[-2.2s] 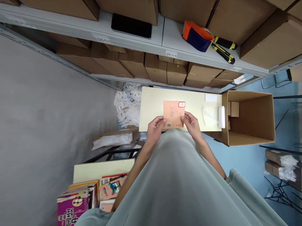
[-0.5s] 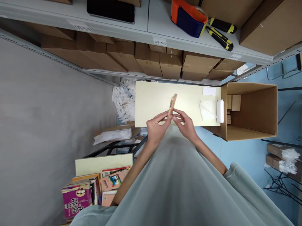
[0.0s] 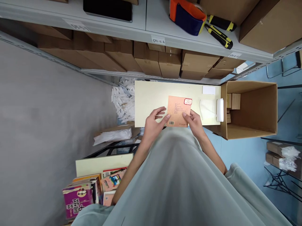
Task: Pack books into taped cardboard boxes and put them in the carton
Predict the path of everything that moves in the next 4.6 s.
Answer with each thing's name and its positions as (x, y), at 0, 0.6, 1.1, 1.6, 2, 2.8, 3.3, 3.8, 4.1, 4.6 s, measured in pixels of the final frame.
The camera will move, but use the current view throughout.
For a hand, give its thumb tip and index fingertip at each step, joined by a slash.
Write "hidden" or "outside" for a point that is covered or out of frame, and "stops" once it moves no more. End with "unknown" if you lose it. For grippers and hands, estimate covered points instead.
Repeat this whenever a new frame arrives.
small orange book: (179, 112) (173, 108) (177, 111) (174, 114) (175, 118) (169, 115) (165, 109) (146, 101) (146, 90) (146, 90)
left hand: (171, 114)/(167, 109) (171, 114)/(170, 112) (168, 113)/(165, 106) (167, 117)/(166, 115) (164, 119)/(165, 119) (161, 115)/(160, 117) (156, 117)/(158, 111) (141, 105)/(141, 101) (140, 104)/(141, 100) (173, 116)/(172, 116)
right hand: (183, 112)/(179, 110) (176, 115)/(177, 110) (183, 112)/(179, 112) (182, 115)/(178, 114) (182, 117)/(176, 114) (177, 116)/(176, 120) (167, 116)/(167, 109) (147, 102)/(148, 102) (151, 99)/(153, 99) (194, 113)/(193, 113)

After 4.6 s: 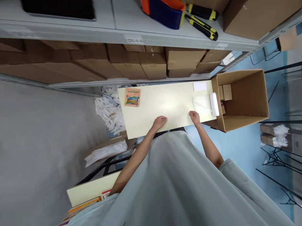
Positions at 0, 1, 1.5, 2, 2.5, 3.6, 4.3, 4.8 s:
small orange book: (133, 97) (133, 97) (133, 97) (133, 97) (133, 97) (143, 107) (147, 121) (146, 121)
white foam wrap roll: (214, 104) (214, 104) (206, 103) (208, 102) (209, 102) (206, 106) stops
left hand: (168, 120)/(168, 119) (193, 111)/(190, 112) (176, 113)/(175, 115) unknown
right hand: (189, 112)/(188, 112) (196, 113)/(194, 113) (203, 109)/(200, 108) (207, 105)/(211, 102) (203, 104)/(205, 101) (146, 108)/(147, 106) (153, 121)/(153, 120) (155, 125)/(154, 124)

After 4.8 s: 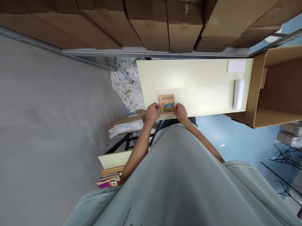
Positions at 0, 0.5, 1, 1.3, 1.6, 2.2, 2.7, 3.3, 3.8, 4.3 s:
small orange book: (167, 104) (173, 104) (185, 103) (187, 101) (188, 103) (189, 101) (189, 101) (186, 97) (186, 98) (186, 101)
yellow and black utility knife: outside outside outside outside outside outside outside (206, 98) (194, 94) (191, 94)
left hand: (160, 107)/(160, 108) (171, 107)/(170, 109) (186, 100)/(188, 99) (185, 97)/(189, 94) (187, 101)/(189, 98) (229, 23)/(230, 12) (223, 37)/(225, 29) (185, 103)/(184, 98) (188, 94)/(187, 95) (188, 94)/(187, 88)
right hand: (176, 108)/(174, 108) (176, 108)/(175, 106) (189, 107)/(186, 108) (191, 110)/(189, 110) (191, 110)/(189, 111) (257, 1)/outside outside (206, 101)/(206, 97) (193, 96)/(195, 94) (191, 97)/(194, 89)

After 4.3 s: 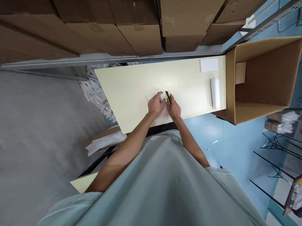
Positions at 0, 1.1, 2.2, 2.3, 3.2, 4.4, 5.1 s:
small orange book: (160, 108) (160, 109) (173, 118) (173, 118) (159, 106) hidden hidden
translucent foam wrap sheet: hidden (159, 108) (173, 116) (173, 116) (159, 106) hidden hidden
yellow and black utility knife: (168, 99) (174, 115) outside outside outside stops
left hand: (164, 99)/(163, 93) (164, 99)/(164, 92) outside outside (155, 110)/(149, 107) (104, 130)/(113, 105) (133, 116)/(75, 82)
right hand: (167, 102)/(170, 94) (175, 120)/(175, 112) outside outside (171, 114)/(165, 110) (121, 130)/(139, 119) (152, 115)/(159, 114)

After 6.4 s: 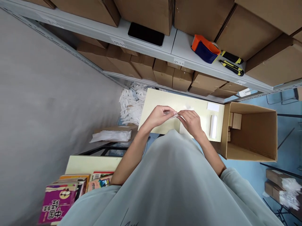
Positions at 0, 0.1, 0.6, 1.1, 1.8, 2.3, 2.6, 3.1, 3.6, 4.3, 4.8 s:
small orange book: (176, 114) (169, 113) (174, 113) (181, 116) (168, 113) (154, 107) (154, 104) stops
translucent foam wrap sheet: (176, 114) (169, 113) (174, 111) (180, 116) (167, 113) (154, 107) (153, 103) stops
left hand: (178, 112)/(176, 114) (168, 102)/(169, 104) (177, 117)/(177, 114) (175, 114)/(174, 117) (164, 110)/(160, 111) (148, 106)/(148, 106) (148, 103)/(149, 101) (134, 114)/(135, 111) (105, 211)/(104, 203) outside outside
right hand: (176, 116)/(175, 117) (176, 117)/(177, 117) (180, 111)/(181, 111) (182, 114)/(177, 119) (174, 115)/(175, 116) (158, 108)/(159, 110) unknown

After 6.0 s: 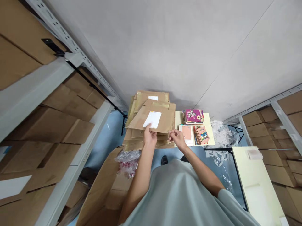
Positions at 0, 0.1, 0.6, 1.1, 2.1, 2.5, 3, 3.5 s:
small cardboard box with white label: (152, 117) (156, 120) (211, 128) (256, 161) (275, 184) (270, 183) (270, 184) (268, 182)
left hand: (152, 124)/(151, 123) (156, 126)/(154, 124) (206, 131)/(202, 129) (261, 160)/(254, 154) (272, 168)/(273, 166) (272, 172)/(274, 170) (277, 173)/(279, 173) (273, 174)/(274, 175)
right hand: (167, 130)/(169, 135) (173, 136)/(174, 141) (244, 153)/(244, 150) (279, 190)/(287, 192) (293, 207)/(291, 209) (283, 203)/(283, 201) (286, 203)/(284, 201) (285, 196)/(283, 194)

